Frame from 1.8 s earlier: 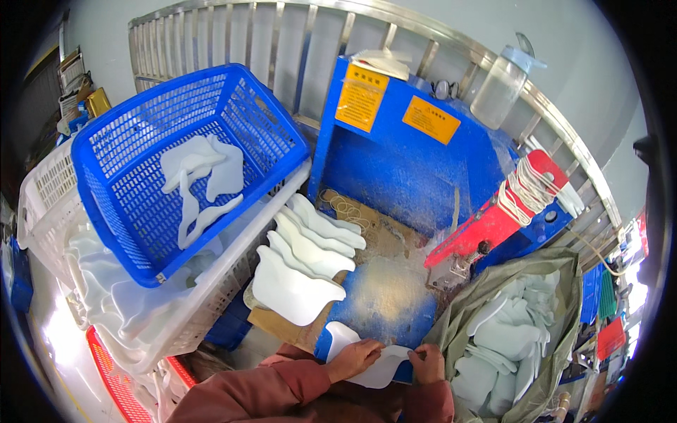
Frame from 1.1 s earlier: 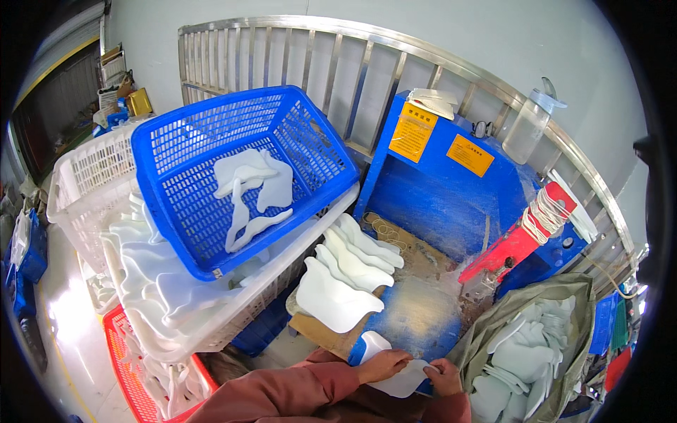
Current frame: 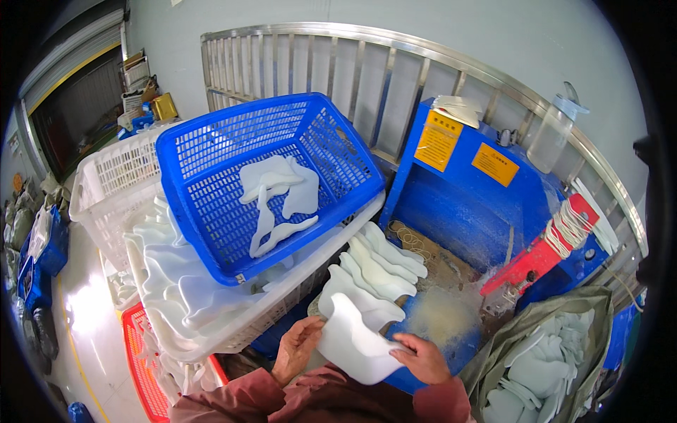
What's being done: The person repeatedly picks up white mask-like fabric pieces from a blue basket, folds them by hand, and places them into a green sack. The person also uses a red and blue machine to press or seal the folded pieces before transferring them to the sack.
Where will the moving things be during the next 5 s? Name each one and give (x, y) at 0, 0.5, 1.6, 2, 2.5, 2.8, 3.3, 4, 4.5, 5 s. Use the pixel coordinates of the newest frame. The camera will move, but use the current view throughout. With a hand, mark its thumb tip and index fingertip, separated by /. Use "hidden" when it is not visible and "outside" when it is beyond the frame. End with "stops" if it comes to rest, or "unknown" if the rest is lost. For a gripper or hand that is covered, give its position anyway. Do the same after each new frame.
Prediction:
white padded foam assembly: (358, 344) (351, 325) (358, 324) stops
wide flat white foam piece: (303, 194) (303, 194) (303, 194) (309, 187) (309, 167) (310, 169) (368, 283) (394, 366) (400, 360) (404, 366)
narrow curved white foam pad: (271, 182) (271, 182) (271, 182) (277, 177) (285, 167) (315, 154) (364, 236) (384, 336) (398, 328) (406, 349)
left hand: (320, 335)/(320, 321) (307, 294)/(313, 274) (287, 212)/(276, 207) (294, 189)/(291, 191) (281, 162)/(284, 164) (269, 172)/(275, 166) (306, 287)/(316, 279) (353, 320)/(360, 298) (359, 318)/(369, 308) (377, 363)/(392, 331)
right hand: (392, 354)/(397, 341) (399, 348)/(404, 336) (394, 406)/(398, 401) (403, 397)/(406, 391) (402, 395)/(403, 389) (391, 384)/(393, 373) (413, 318)/(401, 302) (424, 365)/(427, 348) (425, 368)/(428, 356) (423, 369)/(425, 357)

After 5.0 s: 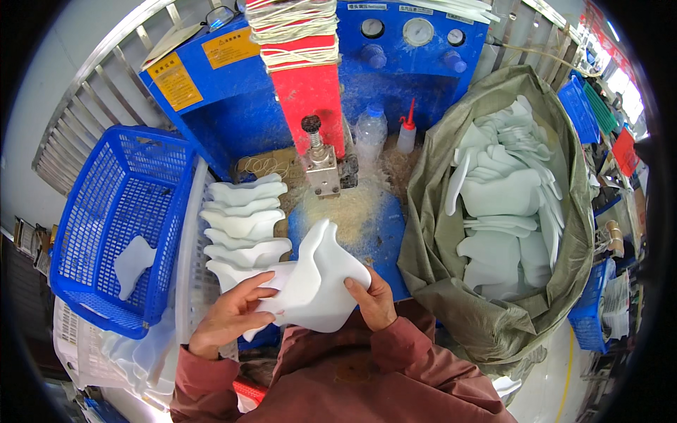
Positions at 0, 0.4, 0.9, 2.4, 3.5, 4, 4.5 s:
wide flat white foam piece: (331, 289) (332, 298) (349, 267) (278, 254) (304, 244) (323, 236) (325, 224)
narrow curved white foam pad: (299, 281) (303, 285) (258, 310) (211, 271) (229, 254) (249, 242) (252, 226)
left hand: (270, 319)/(271, 276) (314, 305)/(296, 267) (268, 313)/(265, 292) (235, 263)/(231, 244) (255, 252)/(251, 235) (274, 241)/(271, 225) (278, 225)/(275, 213)
right hand: (347, 283)/(343, 268) (335, 299)/(331, 284) (389, 265)/(389, 249) (326, 235)/(324, 228) (351, 228)/(348, 213) (371, 223)/(366, 207) (375, 209)/(369, 194)

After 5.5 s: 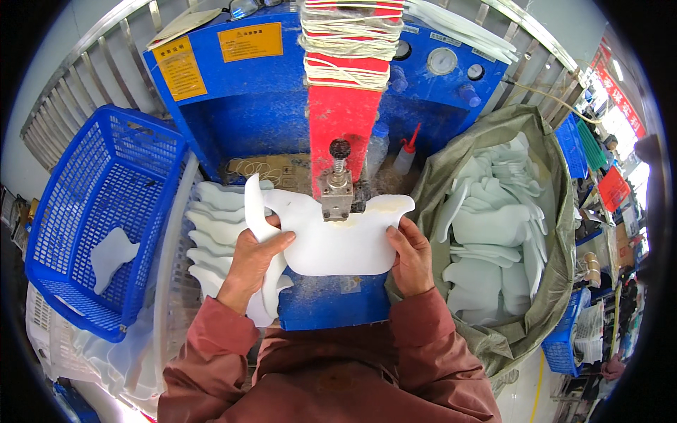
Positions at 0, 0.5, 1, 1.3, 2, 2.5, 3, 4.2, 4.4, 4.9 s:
wide flat white foam piece: (336, 239) (334, 242) (349, 251) (359, 255) (376, 263) (387, 268) (340, 306) stops
narrow curved white foam pad: (261, 227) (257, 229) (276, 240) (284, 242) (305, 252) (321, 256) (279, 309) (308, 314) (302, 317) (284, 320)
left hand: (291, 236)/(289, 221) (288, 238)/(285, 221) (304, 247)/(297, 225) (312, 251)/(307, 229) (333, 260)/(332, 243) (348, 264)/(348, 251) (303, 312)/(296, 308) (313, 328)/(307, 320) (311, 330)/(304, 321) (299, 332)/(295, 322)
right hand: (391, 230)/(385, 214) (388, 233)/(382, 218) (403, 246)/(397, 230) (411, 250)/(406, 235) (425, 261)/(420, 247) (435, 267)/(432, 253) (384, 300)/(388, 287) (348, 150)/(368, 151) (346, 151)/(365, 154) (347, 156)/(369, 154)

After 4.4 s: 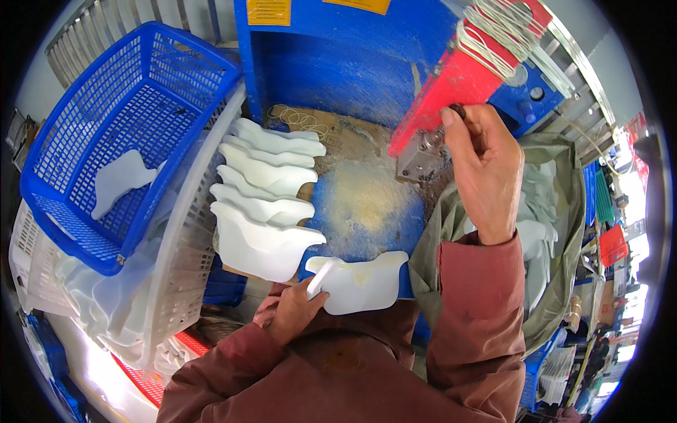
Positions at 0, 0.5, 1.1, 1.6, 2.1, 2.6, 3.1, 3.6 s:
narrow curved white foam pad: (319, 279) (298, 279) (291, 294) (312, 298) (340, 308) (348, 290) (345, 282) (347, 282)
left hand: (326, 294)/(319, 284) (312, 295)/(308, 284) (318, 302)/(332, 277) (323, 312)/(322, 283) (333, 311)/(333, 287) (303, 287)/(304, 273) (303, 277)/(302, 265) (304, 272)/(300, 265)
right hand: (446, 118)/(459, 127) (446, 122)/(459, 128) (336, 323)/(320, 310) (344, 337)/(341, 311) (358, 333)/(356, 300) (370, 309)/(365, 278) (364, 299)/(360, 269) (358, 300)/(354, 270)

